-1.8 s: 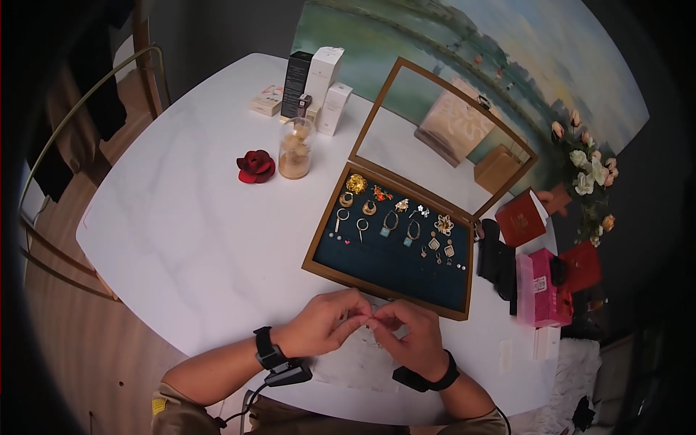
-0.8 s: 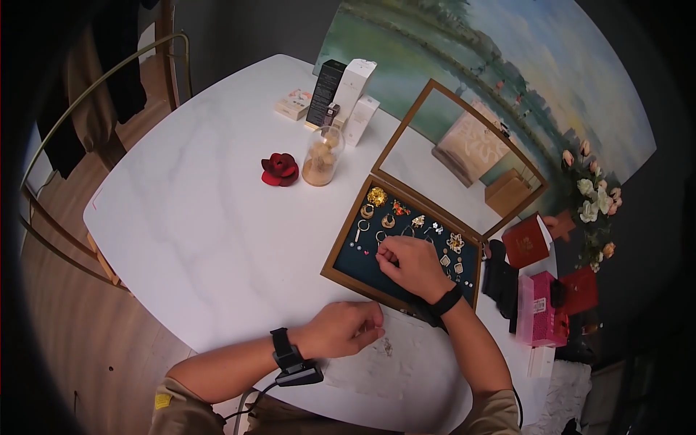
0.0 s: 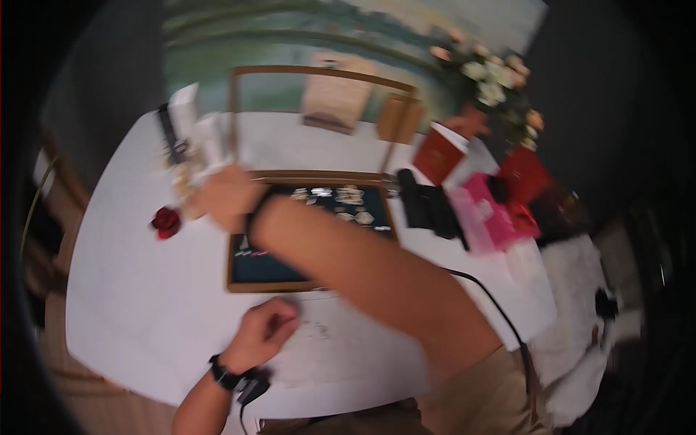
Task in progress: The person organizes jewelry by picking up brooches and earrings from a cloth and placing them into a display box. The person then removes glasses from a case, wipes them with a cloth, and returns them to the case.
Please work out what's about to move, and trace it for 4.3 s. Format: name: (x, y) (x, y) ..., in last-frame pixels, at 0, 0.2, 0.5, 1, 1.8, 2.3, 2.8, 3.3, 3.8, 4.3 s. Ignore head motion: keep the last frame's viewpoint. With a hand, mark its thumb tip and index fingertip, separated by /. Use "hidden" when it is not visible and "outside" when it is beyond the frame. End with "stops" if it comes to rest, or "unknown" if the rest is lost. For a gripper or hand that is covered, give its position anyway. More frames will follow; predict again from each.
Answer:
gold star stud earring: hidden hidden hidden hidden hidden hidden hidden (316, 327) (308, 302) (273, 251)
left hand: (295, 324)/(291, 319) (302, 324)/(299, 321) (306, 327)/(303, 325) (298, 327)/(305, 317) (294, 318)/(294, 314) (292, 319)/(293, 317) (292, 319)/(292, 317) (288, 316)/(289, 316) (300, 326)/(300, 324) (291, 319)/(290, 317)
right hand: (213, 213)/(210, 208) (274, 188)/(270, 179) (285, 221)/(287, 212) (298, 272)/(300, 259) (331, 322)/(331, 317) (333, 328)/(327, 324) (330, 328)/(329, 325) (322, 329)/(323, 327) (314, 300)/(314, 301) (277, 249)/(279, 251)

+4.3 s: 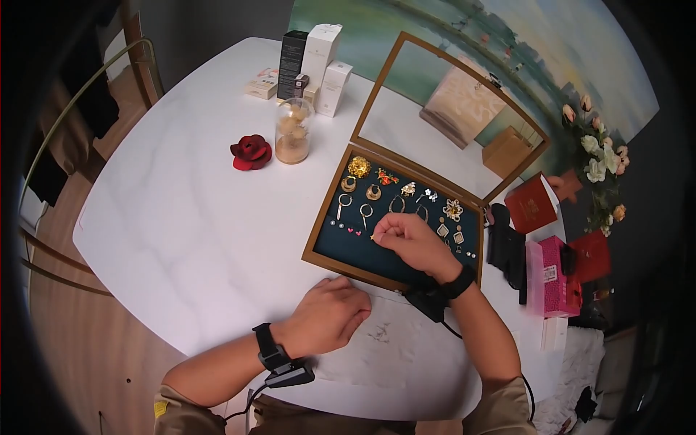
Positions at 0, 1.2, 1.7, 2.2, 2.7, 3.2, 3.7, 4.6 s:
left hand: (364, 314)/(363, 312) (363, 312)/(363, 310) (354, 280)/(360, 291) stops
right hand: (375, 236)/(375, 239) (378, 238)/(381, 239) (370, 300)/(373, 290) (359, 297)/(364, 296) (364, 289)/(366, 291) (365, 288)/(368, 287) (367, 289)/(369, 289) (365, 292)/(365, 283)

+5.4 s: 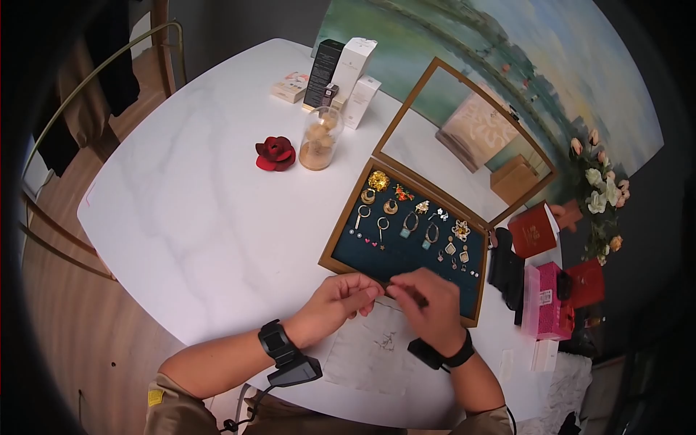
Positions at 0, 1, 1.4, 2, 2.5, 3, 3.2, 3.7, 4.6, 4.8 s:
gold star stud earring: (388, 287) (389, 251) stops
small silver stud earring: hidden hidden hidden hidden hidden hidden hidden (404, 332) (394, 317) (394, 317)
left hand: (376, 288)/(381, 297) (375, 298)/(380, 298) (375, 299)/(380, 297) (373, 301)/(380, 299) (377, 300)/(382, 302) (384, 333)/(377, 331) (387, 340)/(384, 335) (395, 336)/(397, 330) (387, 321)/(390, 319) (387, 322)/(396, 316)
right hand: (393, 287)/(397, 281) (391, 256)/(397, 252) (396, 253)/(399, 249) (393, 250)/(398, 249) (428, 303)/(429, 299) (408, 340)/(408, 335) stops

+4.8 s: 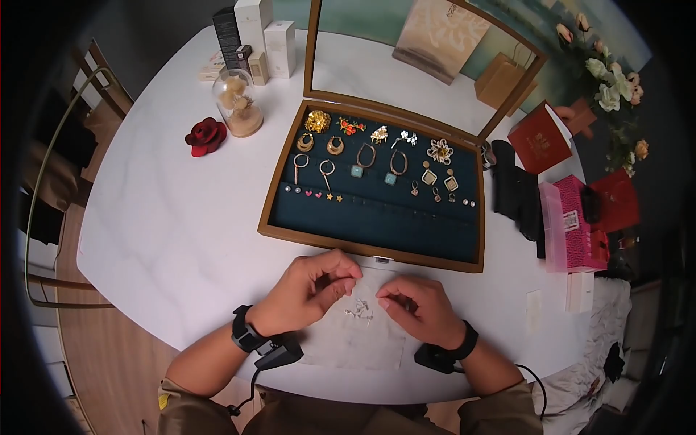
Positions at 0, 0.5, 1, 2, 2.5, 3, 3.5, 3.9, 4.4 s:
small silver stud earring: (356, 281) (371, 304) (371, 307) (370, 308) (390, 301) (358, 207) (353, 200) stops
left hand: (348, 288)/(357, 280) (353, 305)/(372, 293) (359, 309)/(378, 287) (362, 311)/(378, 287) (349, 302)/(370, 283) (330, 291)/(351, 284) (335, 294)/(352, 287) stops
right hand: (384, 302)/(382, 297) (380, 310)/(378, 300) (378, 310)/(379, 304) (372, 315)/(376, 306) (388, 305)/(390, 297) (361, 208)/(365, 201) (354, 200)/(359, 195) (352, 203)/(354, 200) (362, 203)/(365, 198)

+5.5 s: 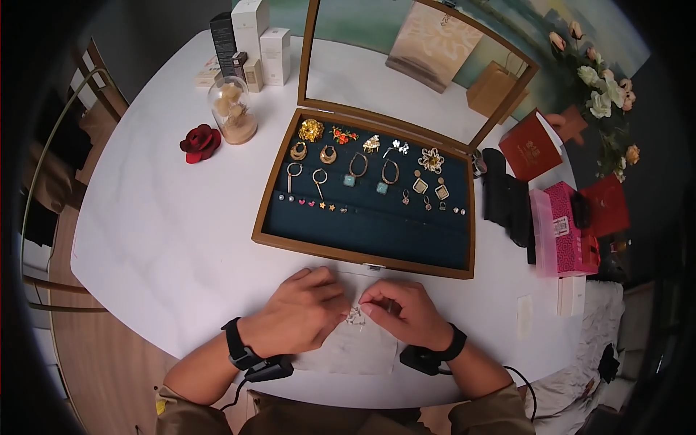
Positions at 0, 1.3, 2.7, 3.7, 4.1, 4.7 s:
left hand: (336, 318)/(342, 313) (349, 307)/(355, 315) (349, 310)/(354, 320) (336, 281)/(343, 289) (339, 287)/(346, 290) (349, 319)/(353, 317)
right hand: (366, 307)/(365, 303) (355, 317)/(357, 308) (362, 318)/(356, 313) (337, 360)/(324, 351) (336, 352)/(335, 347) (364, 311)/(360, 315)

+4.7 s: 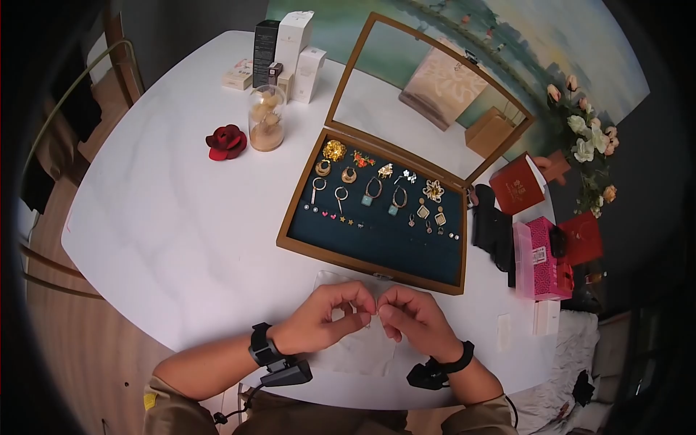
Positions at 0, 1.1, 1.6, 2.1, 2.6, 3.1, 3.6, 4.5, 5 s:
small silver stud earring: (376, 312) (380, 310) (377, 314) (376, 312) (390, 261) (367, 229) stops
left hand: (367, 318)/(371, 316) (370, 313)/(372, 314) (371, 313)/(375, 317) (371, 314)/(373, 316) (365, 303)/(369, 297) (360, 300)/(363, 294) (360, 302)/(364, 296) (359, 305)/(364, 298) (351, 304)/(363, 297)
right hand: (382, 311)/(376, 315) (386, 316)/(385, 303) (385, 317)/(380, 308) (383, 315)/(384, 307) (397, 263)/(399, 259) (374, 229)/(379, 227) (372, 231)/(377, 227) (374, 230)/(375, 228) (401, 261)/(403, 255)

